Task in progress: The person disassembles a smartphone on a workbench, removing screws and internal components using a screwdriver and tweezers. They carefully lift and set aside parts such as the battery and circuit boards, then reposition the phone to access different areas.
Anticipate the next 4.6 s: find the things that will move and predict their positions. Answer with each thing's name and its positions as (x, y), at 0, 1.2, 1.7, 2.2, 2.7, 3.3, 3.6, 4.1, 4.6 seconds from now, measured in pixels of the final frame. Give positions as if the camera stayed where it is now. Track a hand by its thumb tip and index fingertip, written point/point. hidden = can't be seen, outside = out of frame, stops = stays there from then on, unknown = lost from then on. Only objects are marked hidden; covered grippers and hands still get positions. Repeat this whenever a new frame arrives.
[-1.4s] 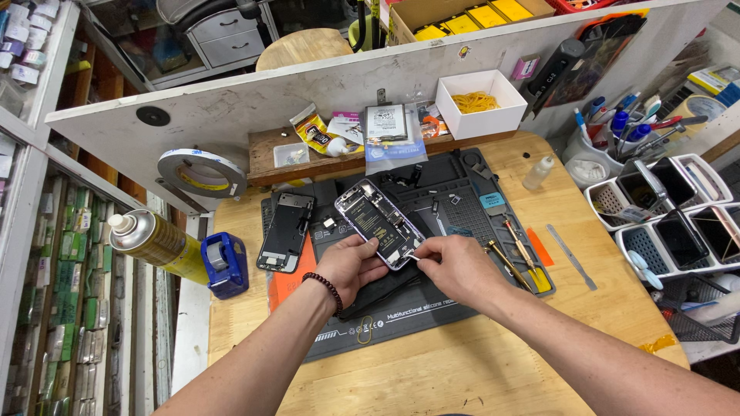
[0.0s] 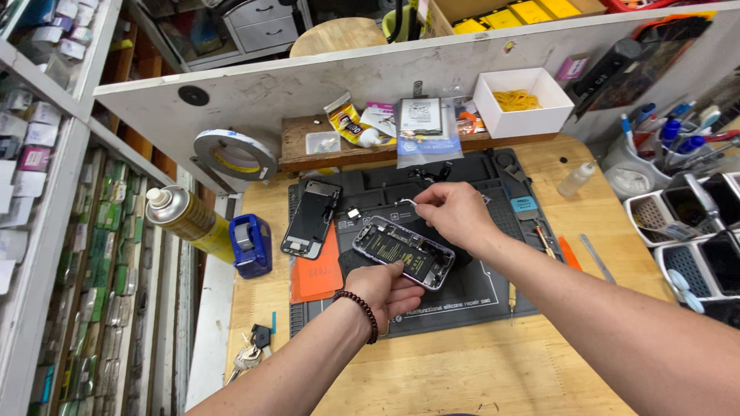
opened smartphone body with battery: (404, 251) (403, 236) (400, 238) (408, 240) (401, 240) (398, 238) (410, 223) (413, 223) (417, 219)
curved metal tweezers: (409, 202) (443, 209) (465, 259) (474, 231) (467, 234) (469, 243) (452, 234) (461, 234) (459, 238)
left hand: (400, 263)/(411, 275) (401, 250)/(409, 258) (424, 254)/(409, 263) (426, 258)/(407, 209) (390, 257)/(399, 267) (396, 255)/(404, 254) (401, 240)/(410, 238) (403, 237)/(412, 236) (408, 234)/(417, 232)
right hand: (420, 211)/(420, 203) (456, 218)/(456, 210) (465, 268)/(464, 260) (468, 247)/(471, 245) (452, 246)/(451, 228) (448, 259)/(448, 242) (437, 243)/(434, 229) (441, 244)/(446, 237) (442, 251)/(443, 243)

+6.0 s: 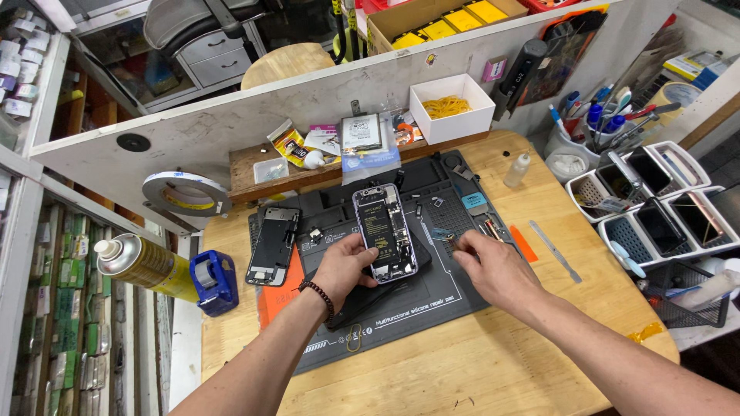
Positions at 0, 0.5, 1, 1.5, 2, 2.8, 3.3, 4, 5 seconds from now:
brass precision screwdriver: (453, 244) (453, 241) (429, 240) (417, 244) (412, 242) (413, 240) (405, 239) stops
right hand: (457, 253)/(463, 251) (451, 245)/(453, 238) (426, 242)/(431, 237) (417, 244)/(419, 206) (414, 243)/(412, 203) (412, 241)/(413, 203) (403, 241)/(399, 204) (398, 235)/(396, 204) (402, 231)/(392, 203)

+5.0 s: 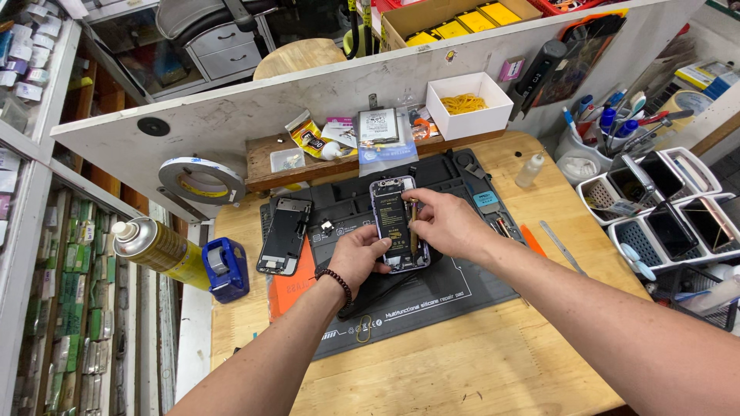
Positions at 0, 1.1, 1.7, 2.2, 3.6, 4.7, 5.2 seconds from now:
right hand: (412, 227)/(403, 198) (408, 232)/(401, 199) (407, 233)/(400, 202) (408, 229)/(399, 198) (420, 231)/(418, 198) (403, 224)/(394, 199) (400, 236)/(393, 203)

